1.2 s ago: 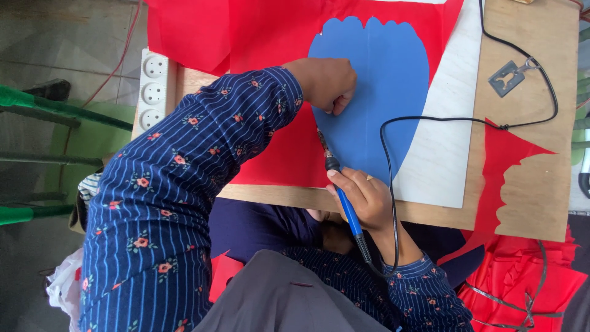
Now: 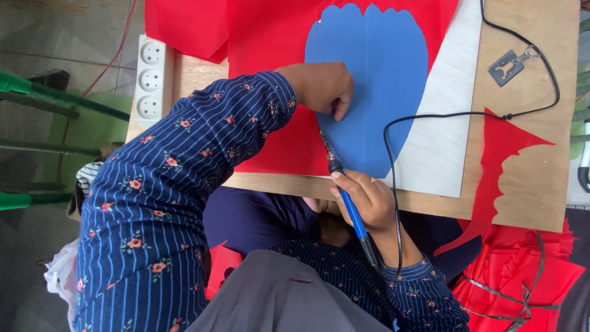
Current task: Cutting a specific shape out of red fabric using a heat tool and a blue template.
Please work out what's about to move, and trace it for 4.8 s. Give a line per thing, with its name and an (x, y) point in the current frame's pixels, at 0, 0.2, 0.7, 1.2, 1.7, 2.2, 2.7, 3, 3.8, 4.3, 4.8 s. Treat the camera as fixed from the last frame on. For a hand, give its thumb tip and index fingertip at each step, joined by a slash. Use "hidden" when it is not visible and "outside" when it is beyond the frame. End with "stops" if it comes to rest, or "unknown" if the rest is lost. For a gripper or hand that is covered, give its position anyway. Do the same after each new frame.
blue soldering iron: (349, 205) (351, 205) (355, 208) (366, 208) (366, 211) (368, 214) (368, 215) (370, 218) (374, 224) (377, 228) (381, 233)
left hand: (332, 106)/(334, 119) (332, 121)/(334, 120) (332, 117)/(336, 119) (341, 116)/(345, 117) (338, 118)/(345, 118) (337, 124)/(344, 117) (333, 126)/(337, 116) (334, 124)/(337, 120) (336, 127)/(338, 119) (340, 131)/(337, 115) (340, 132)/(338, 115)
right hand: (333, 187)/(335, 175) (335, 188)/(337, 177) (340, 191)/(342, 180) (349, 193)/(351, 182) (350, 198)/(348, 183) (352, 202)/(350, 188) (351, 201)/(352, 189) (352, 202)/(353, 191) (356, 209)/(357, 197) (360, 212)/(361, 201) (364, 217)/(365, 206)

